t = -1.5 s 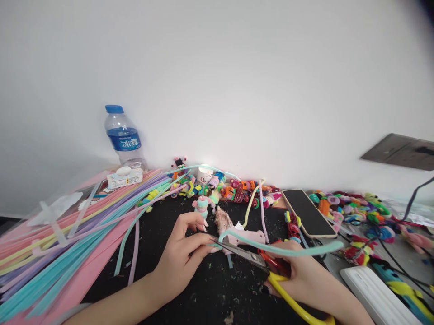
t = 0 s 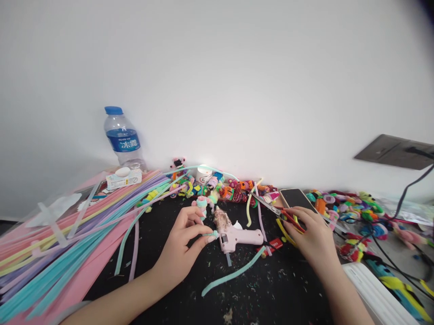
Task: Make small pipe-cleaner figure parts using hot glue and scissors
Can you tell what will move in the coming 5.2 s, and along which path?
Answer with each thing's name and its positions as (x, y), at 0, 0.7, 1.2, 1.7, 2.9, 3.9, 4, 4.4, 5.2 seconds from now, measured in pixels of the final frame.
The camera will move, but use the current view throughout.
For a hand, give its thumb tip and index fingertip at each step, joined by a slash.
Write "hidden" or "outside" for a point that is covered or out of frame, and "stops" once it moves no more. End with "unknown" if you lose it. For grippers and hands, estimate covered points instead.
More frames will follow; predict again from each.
mint green pipe cleaner length: (235, 274) (233, 272) (257, 218) (261, 224) stops
small mint pipe-cleaner piece: (214, 235) (209, 229) (216, 242) (218, 252) (222, 253) (225, 250) (224, 252) (224, 255) (225, 263)
left hand: (206, 233)/(213, 236) (205, 228)/(210, 230) (210, 238)/(217, 244) (213, 245)/(220, 252) (212, 250)/(221, 249) (220, 254)/(230, 250) (222, 252)/(230, 251) (225, 255)/(226, 255) (228, 262)/(223, 263)
right hand: (287, 219)/(285, 213) (256, 264)/(250, 273) (273, 224)/(266, 216) (233, 257)/(224, 251) (234, 258)/(231, 249) (231, 252)/(230, 263) (231, 252)/(230, 262) (230, 254)/(229, 264) (229, 258)/(229, 270)

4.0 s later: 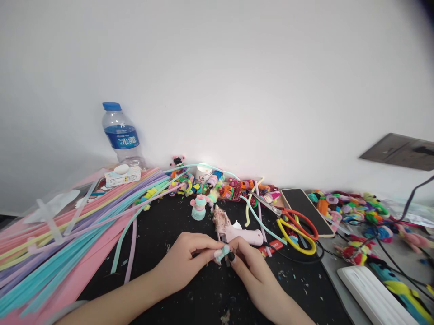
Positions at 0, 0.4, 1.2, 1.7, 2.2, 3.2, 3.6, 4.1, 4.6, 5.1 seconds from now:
small mint pipe-cleaner piece: (222, 253) (222, 256) (223, 264) (223, 262) (222, 259) (236, 251) (230, 241) (233, 239) (235, 241) (237, 241)
mint and pink pipe-cleaner figure: (199, 208) (199, 208) (199, 208) (199, 208) (199, 208) (199, 208) (199, 210) (219, 239) (223, 244) (223, 244)
left hand: (220, 252)/(229, 251) (223, 256)/(225, 255) (226, 263)/(221, 263) (226, 260)/(223, 261) (226, 261)/(222, 261) (193, 211)/(190, 193) (199, 217)/(200, 200) (223, 253)/(222, 231) (223, 254)/(233, 239) (224, 253)/(232, 235)
right hand: (230, 252)/(228, 263) (228, 255)/(227, 265) (227, 259)/(227, 272) (229, 259)/(228, 271) (228, 257)/(227, 268) (241, 245)/(245, 261) (236, 245)/(231, 241) (240, 245)/(236, 243) (239, 238)/(237, 242) (235, 241)/(236, 243)

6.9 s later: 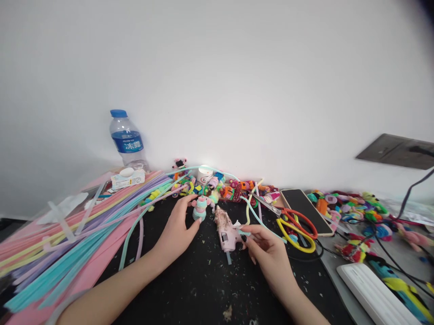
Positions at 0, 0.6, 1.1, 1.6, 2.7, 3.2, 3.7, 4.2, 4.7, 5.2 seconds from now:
small mint pipe-cleaner piece: (243, 233) (233, 210) stops
lilac pipe cleaner: (260, 212) (260, 212) (260, 212) (260, 212) (269, 216) (265, 175) (226, 222) (234, 213) (230, 257) (249, 264)
left hand: (198, 217)/(199, 197) (194, 216)/(196, 196) (194, 215)/(194, 192) (195, 214)/(194, 192) (193, 213)/(197, 200) (195, 216)/(201, 207) (200, 211)/(201, 226) (203, 213)/(202, 232) (211, 223)/(209, 242) (221, 236)/(220, 247)
right hand: (244, 237)/(240, 232) (240, 212)/(231, 208) (270, 206)/(271, 215) (265, 211)/(262, 210) (259, 200)/(262, 209) (268, 184)/(271, 195) (237, 229)/(242, 241) (277, 218)/(248, 205) (232, 243)/(229, 245) (226, 248)/(229, 268)

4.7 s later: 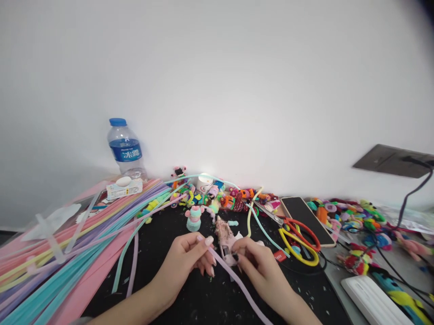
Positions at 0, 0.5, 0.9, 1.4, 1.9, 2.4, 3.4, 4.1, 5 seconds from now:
small mint pipe-cleaner piece: (233, 223) (233, 223) (233, 223) (233, 223) (234, 224) (214, 252) (215, 251) (209, 242) (208, 243)
lilac pipe cleaner: (236, 278) (257, 287) (263, 284) (294, 209) (227, 217) (218, 233) (281, 282) (256, 292) (250, 298)
left hand: (213, 237)/(211, 258) (224, 252)/(222, 263) (216, 240)/(216, 256) (216, 247)/(220, 250) (216, 245)/(219, 248) (222, 252)/(229, 250) (217, 244)/(219, 250) (217, 246)/(218, 249) (218, 246)/(216, 262)
right hand: (235, 257)/(231, 261) (230, 264)/(233, 287) (240, 261)/(249, 284) (268, 219)/(253, 214) (242, 224)/(239, 226) (223, 257)/(220, 257) (234, 253)/(226, 255) (231, 263)/(233, 279) (228, 270)/(227, 286)

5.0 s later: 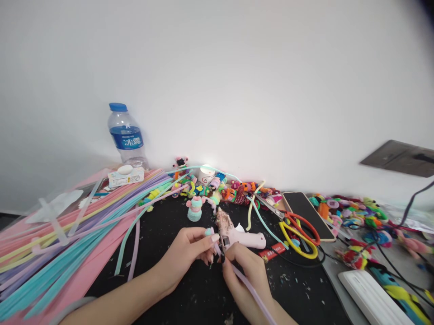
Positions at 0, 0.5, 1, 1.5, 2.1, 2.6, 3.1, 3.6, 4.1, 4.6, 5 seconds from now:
small mint pipe-cleaner piece: (210, 232) (210, 233) (212, 235) (210, 236) (217, 261) (218, 268) (219, 271) (224, 262) (224, 263) (215, 246) hidden
lilac pipe cleaner: (249, 286) (248, 286) (286, 276) (284, 275) (290, 278) (250, 235) (258, 235) (258, 234) (257, 233) (266, 231) (274, 248)
left hand: (219, 235)/(216, 251) (221, 237)/(213, 254) (223, 240)/(216, 255) (223, 240)/(215, 254) (230, 277)/(223, 285) (228, 285)/(217, 295) (227, 259)/(221, 280) (229, 273)/(224, 280) (230, 271)/(220, 281) (221, 249)/(208, 262) (221, 267)/(212, 265)
right hand: (228, 259)/(227, 274) (227, 259)/(226, 276) (229, 250)/(229, 269) (229, 251)/(228, 267) (230, 254)/(230, 277) (223, 257)/(224, 277) (229, 251)/(230, 276) (232, 249)/(236, 275) (229, 249)/(234, 275) (239, 240)/(244, 266) (232, 245)/(231, 267)

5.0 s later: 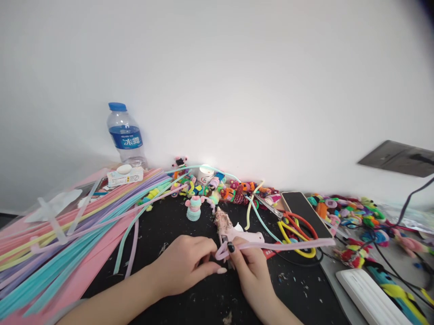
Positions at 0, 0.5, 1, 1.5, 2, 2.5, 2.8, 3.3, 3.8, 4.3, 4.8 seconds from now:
lilac pipe cleaner: (273, 246) (277, 253) (279, 264) (269, 257) (251, 275) (253, 276) (254, 274) (262, 270) (262, 267) (243, 233) (232, 215)
left hand: (220, 266)/(211, 264) (217, 261)/(212, 276) (221, 264)/(218, 270) (222, 251)/(222, 259) (211, 224)/(214, 239) (211, 227)/(212, 240) (211, 227)/(212, 239) (213, 229)/(214, 237) (211, 229)/(214, 238) (206, 222)/(209, 230) (200, 215)/(204, 218)
right hand: (230, 244)/(229, 265) (227, 251)/(220, 266) (225, 252)/(223, 268) (233, 245)/(235, 263) (235, 251)/(234, 264) (233, 248)/(227, 255) (235, 246)/(229, 253) (239, 237)/(233, 244) (237, 240)/(229, 244) (262, 227)/(257, 216) (249, 242)/(239, 223)

